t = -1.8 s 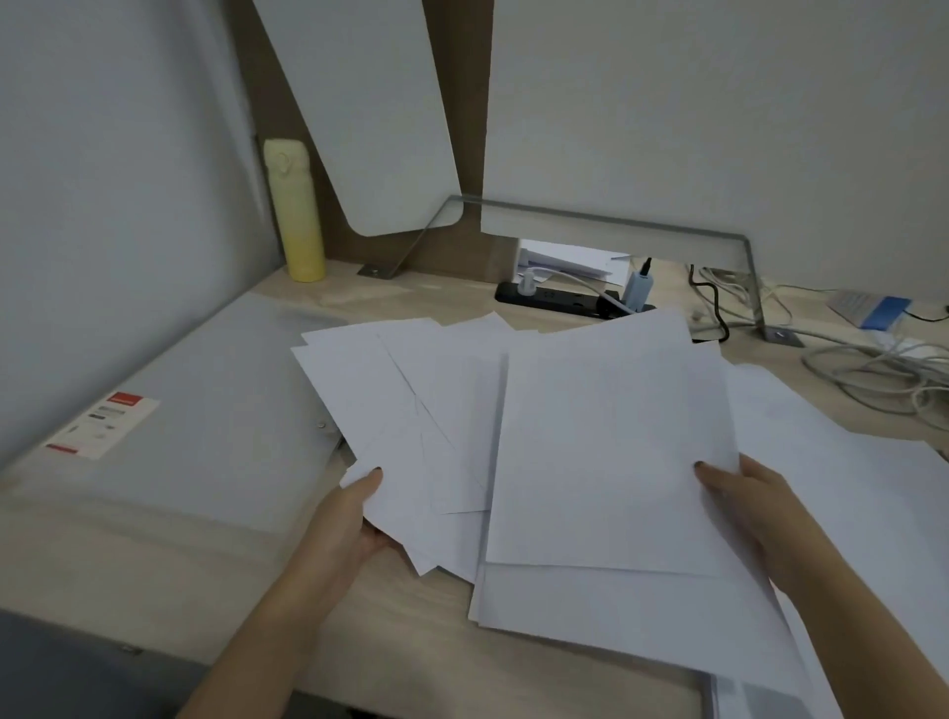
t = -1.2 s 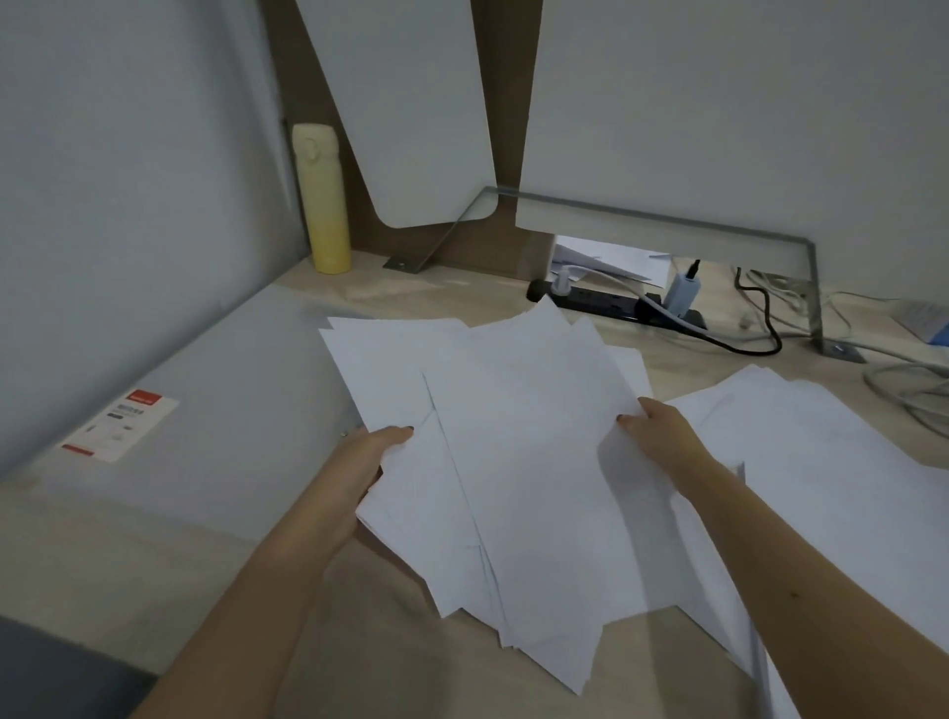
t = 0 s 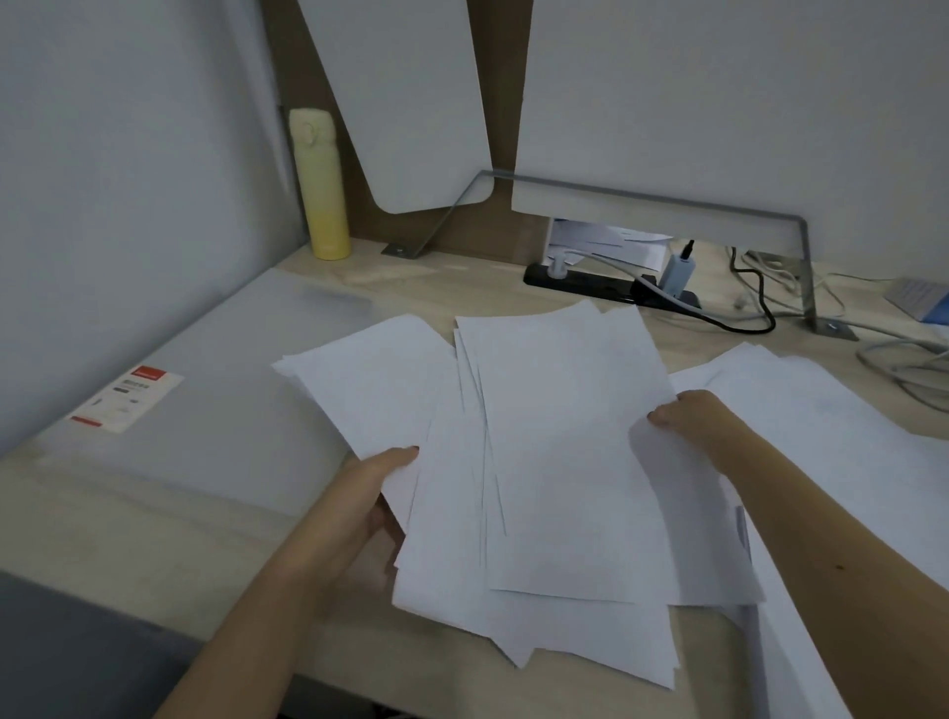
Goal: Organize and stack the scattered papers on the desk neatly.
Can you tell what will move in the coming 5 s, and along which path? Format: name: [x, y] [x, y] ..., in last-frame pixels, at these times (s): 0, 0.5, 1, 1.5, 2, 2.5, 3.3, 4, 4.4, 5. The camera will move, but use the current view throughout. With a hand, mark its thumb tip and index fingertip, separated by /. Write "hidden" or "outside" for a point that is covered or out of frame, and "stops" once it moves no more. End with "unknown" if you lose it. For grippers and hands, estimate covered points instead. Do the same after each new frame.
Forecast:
stack of white paper sheets: [534, 467] [514, 461] [509, 462] [528, 472] [505, 485] [526, 345] [607, 227] [632, 140] [582, 293] [596, 283]
left hand: [420, 452]/[436, 449] [409, 468]/[420, 457] [395, 459]/[417, 454] [394, 490]/[415, 481] [437, 459]/[438, 439] [447, 382]/[458, 352] [523, 200]/[508, 157] [508, 91]/[490, 48] [505, 223]/[486, 195] [542, 242]/[502, 220]
right hand: [658, 417]/[660, 425] [619, 447]/[623, 446] [600, 459]/[600, 447] [637, 466]/[617, 437] [582, 452]/[564, 423] [624, 374]/[601, 355] [738, 250]/[716, 209] [760, 181]/[732, 166] [698, 290]/[663, 270] [676, 299]/[652, 278]

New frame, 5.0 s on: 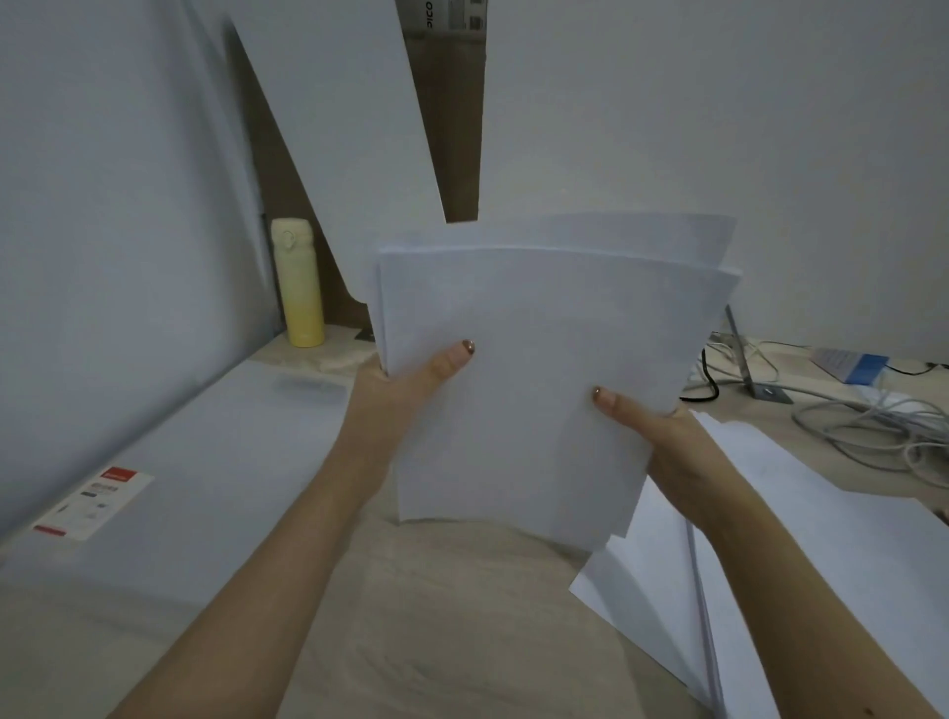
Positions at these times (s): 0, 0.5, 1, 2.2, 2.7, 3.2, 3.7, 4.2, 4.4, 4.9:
stack of white paper sheets: [537, 383] [523, 413] [496, 424] [595, 453] [621, 472] [812, 683] outside [840, 710] [795, 644] [486, 554]
left hand: [488, 352]/[456, 331] [430, 362]/[417, 333] [442, 408]/[418, 403] [513, 272]/[512, 289] [535, 364]/[549, 364] [730, 562]/[743, 561] [771, 580]/[723, 566] [758, 595]/[750, 575] [720, 542]/[716, 513] [428, 462]/[418, 438]
right hand: [602, 395]/[584, 375] [617, 440]/[587, 407] [550, 469]/[545, 450] [767, 280]/[723, 301] [705, 434]/[696, 428] [927, 599]/[917, 616] [947, 643]/outside [946, 659]/outside [908, 591]/[882, 614] [577, 559]/[556, 513]

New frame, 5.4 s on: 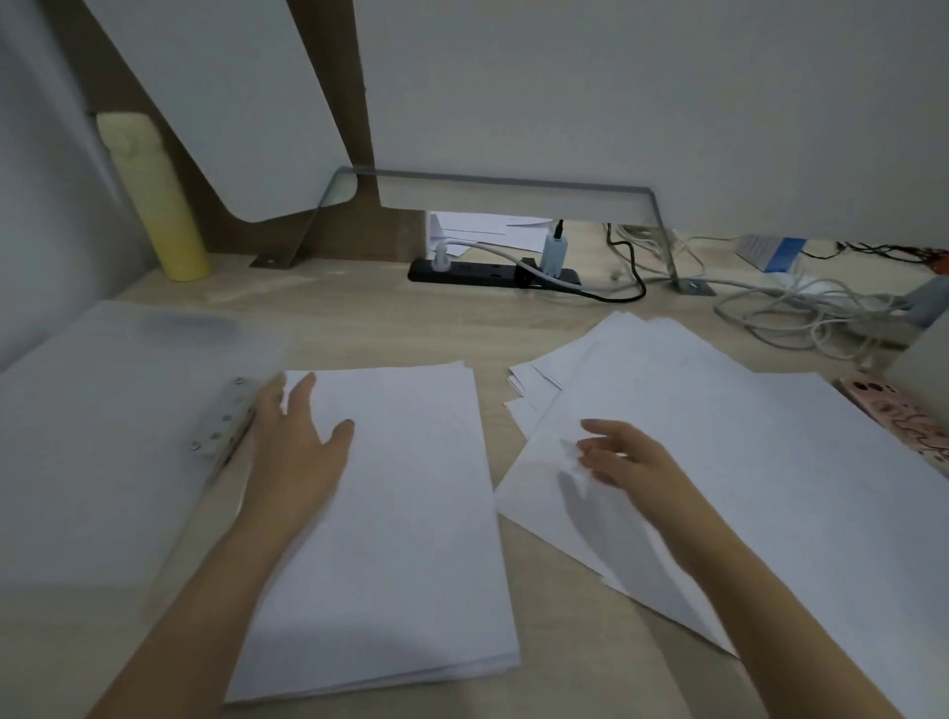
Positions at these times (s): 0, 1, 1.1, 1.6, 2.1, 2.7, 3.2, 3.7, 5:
stack of white paper sheets: [385, 519] [386, 481] stops
small bunch of white sheets: [704, 497] [756, 519] [764, 498] [785, 550] [905, 318] [708, 307] [348, 501] hidden hidden
loose white paper sheets: [638, 385] [638, 385] [638, 385] [638, 385] [638, 385] [638, 385] [638, 385] [638, 385] [653, 485]
left hand: [345, 418]/[311, 371] [606, 495]/[581, 476] [597, 487]/[587, 470] [655, 442]/[645, 419] [674, 333]/[673, 309] [540, 262]/[550, 236] [284, 422]/[288, 385] [337, 506]/[296, 447] [606, 466]/[552, 398]
right hand: [587, 456]/[575, 426] [805, 511]/[792, 489] [816, 507]/[802, 481] [796, 504]/[766, 486] [928, 378]/[900, 350] [785, 382]/[743, 362] [494, 493]/[465, 492] [569, 467]/[567, 439] [753, 430]/[778, 463]

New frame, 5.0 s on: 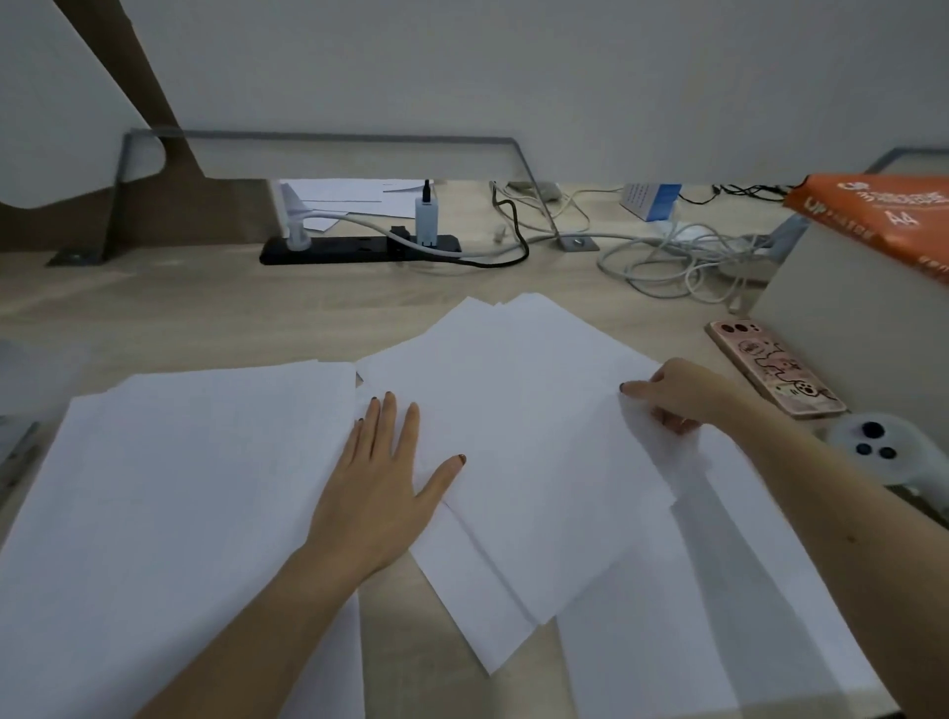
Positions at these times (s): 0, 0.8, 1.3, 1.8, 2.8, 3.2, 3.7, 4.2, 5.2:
loose white paper sheets: [534, 460] [569, 487] [607, 403] [543, 420] [550, 438] [555, 461] [574, 458] [597, 422] [601, 452]
left hand: [458, 458]/[409, 386] [452, 456]/[408, 391] [454, 457]/[413, 393] [452, 445]/[409, 389] [430, 431]/[382, 383] [459, 463]/[458, 457] [422, 433]/[401, 387] [406, 379]/[389, 345] [474, 364]/[489, 370]
right hand: [624, 388]/[649, 418] [687, 484]/[695, 496] [863, 224]/[834, 263] [619, 312]/[613, 340] [648, 404]/[638, 399] [656, 441]/[641, 433] [670, 438]/[647, 425] [700, 412]/[680, 394] [718, 433]/[697, 439]

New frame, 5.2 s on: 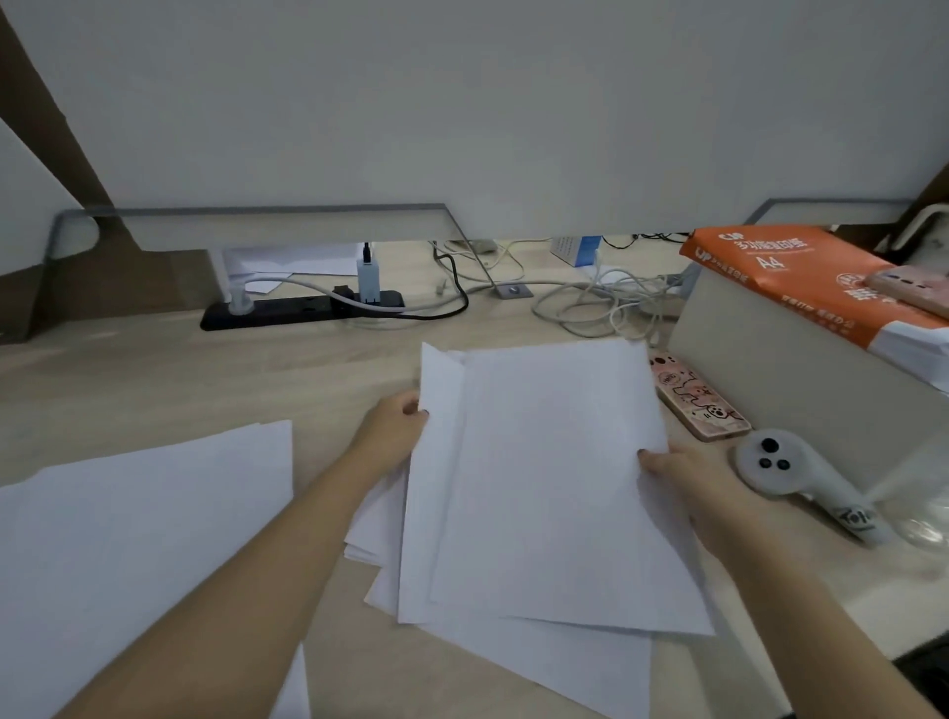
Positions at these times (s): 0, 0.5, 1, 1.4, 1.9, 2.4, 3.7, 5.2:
stack of white paper sheets: [133, 556] [133, 556] [133, 556] [133, 556] [133, 556] [133, 556] [196, 632] [284, 423]
loose white paper sheets: [541, 489] [512, 505] [514, 539] [536, 329] [526, 411] [541, 428] hidden hidden
left hand: [418, 415]/[433, 420] [431, 437]/[425, 450] [450, 475]/[412, 471] [418, 327]/[423, 311] [412, 330]/[394, 291] [423, 412]/[416, 393] outside [34, 440]/outside
right hand: [643, 461]/[624, 469] [661, 476]/[666, 476] [592, 493]/[580, 479] [651, 373]/[622, 352] [638, 362]/[625, 324] [598, 456]/[587, 423] [251, 561]/[283, 543] [383, 463]/[341, 457]

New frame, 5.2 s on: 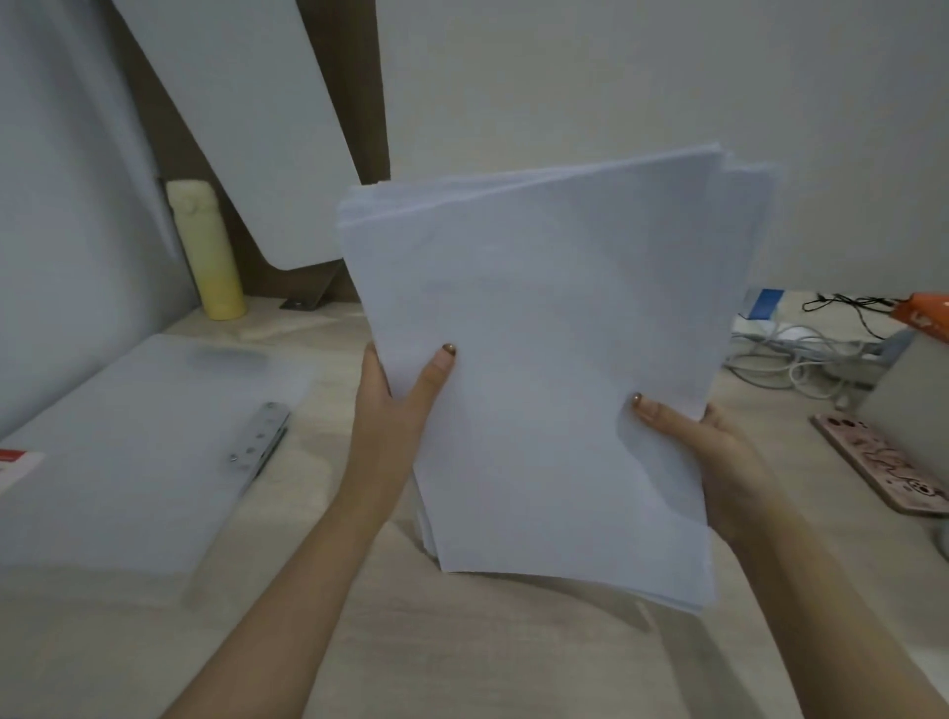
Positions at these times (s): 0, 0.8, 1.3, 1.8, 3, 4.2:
stack of white paper sheets: [549, 378] [537, 339] [531, 361] [533, 368] [543, 377] [546, 402]
left hand: [454, 346]/[422, 311] [446, 187]/[448, 205] [470, 294]/[425, 260] [483, 301]/[442, 274] [477, 299]/[449, 278] [682, 154]/[609, 23]
right hand: [638, 412]/[616, 398] [671, 287]/[634, 272] [654, 391]/[612, 336] [718, 218]/[702, 245] [682, 397]/[626, 351] [647, 454]/[590, 401]

